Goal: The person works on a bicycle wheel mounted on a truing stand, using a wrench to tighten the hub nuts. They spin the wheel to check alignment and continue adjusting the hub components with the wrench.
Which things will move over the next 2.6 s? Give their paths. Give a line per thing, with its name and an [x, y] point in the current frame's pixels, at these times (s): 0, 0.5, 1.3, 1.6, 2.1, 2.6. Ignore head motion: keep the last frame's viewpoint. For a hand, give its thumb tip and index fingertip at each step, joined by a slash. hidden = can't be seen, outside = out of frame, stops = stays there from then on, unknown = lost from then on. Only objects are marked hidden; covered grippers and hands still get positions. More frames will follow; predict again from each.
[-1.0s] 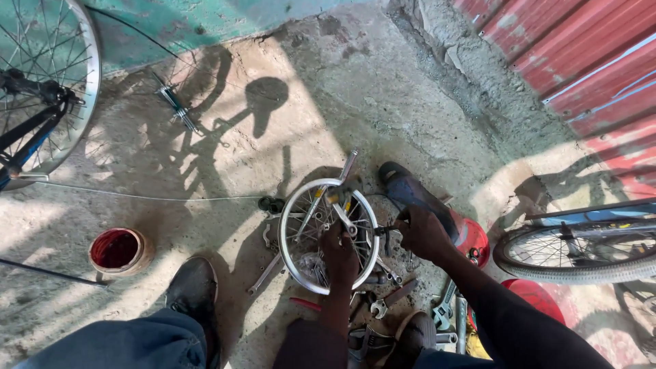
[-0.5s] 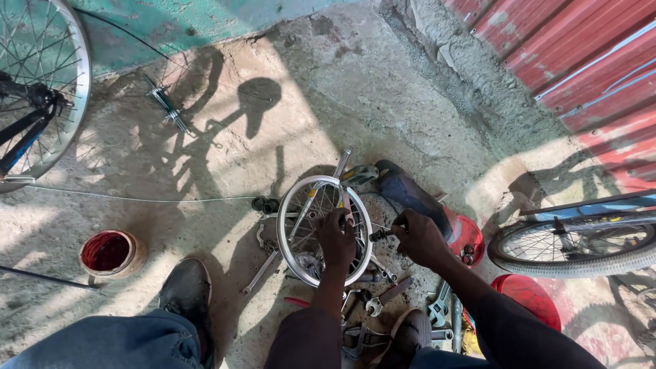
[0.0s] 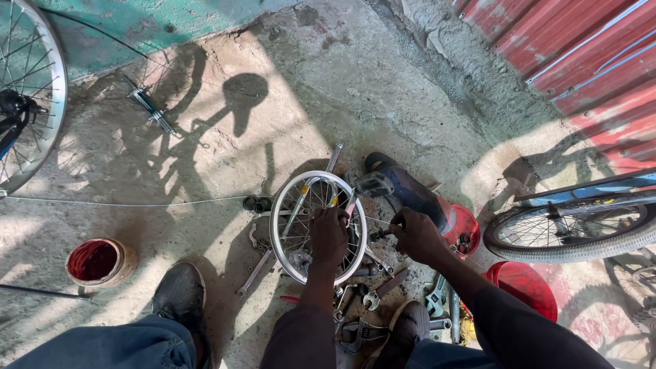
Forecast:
silver crank arm with black pedal: [359, 196] [360, 194] [359, 191] [364, 193] [372, 207] [363, 226]
small black crank puller tool: [382, 234] [373, 228] [369, 218] [363, 217] stops
left hand: [344, 218]/[347, 219] [339, 211]/[343, 210] [344, 222]/[347, 212] [354, 225]/[351, 206] [351, 227]/[354, 211] [356, 231]/[365, 223]
right hand: [390, 228]/[394, 225] [384, 222]/[386, 222] [380, 217]/[381, 216] [375, 214]/[376, 214] [364, 219]/[367, 211] [370, 214]/[374, 211]

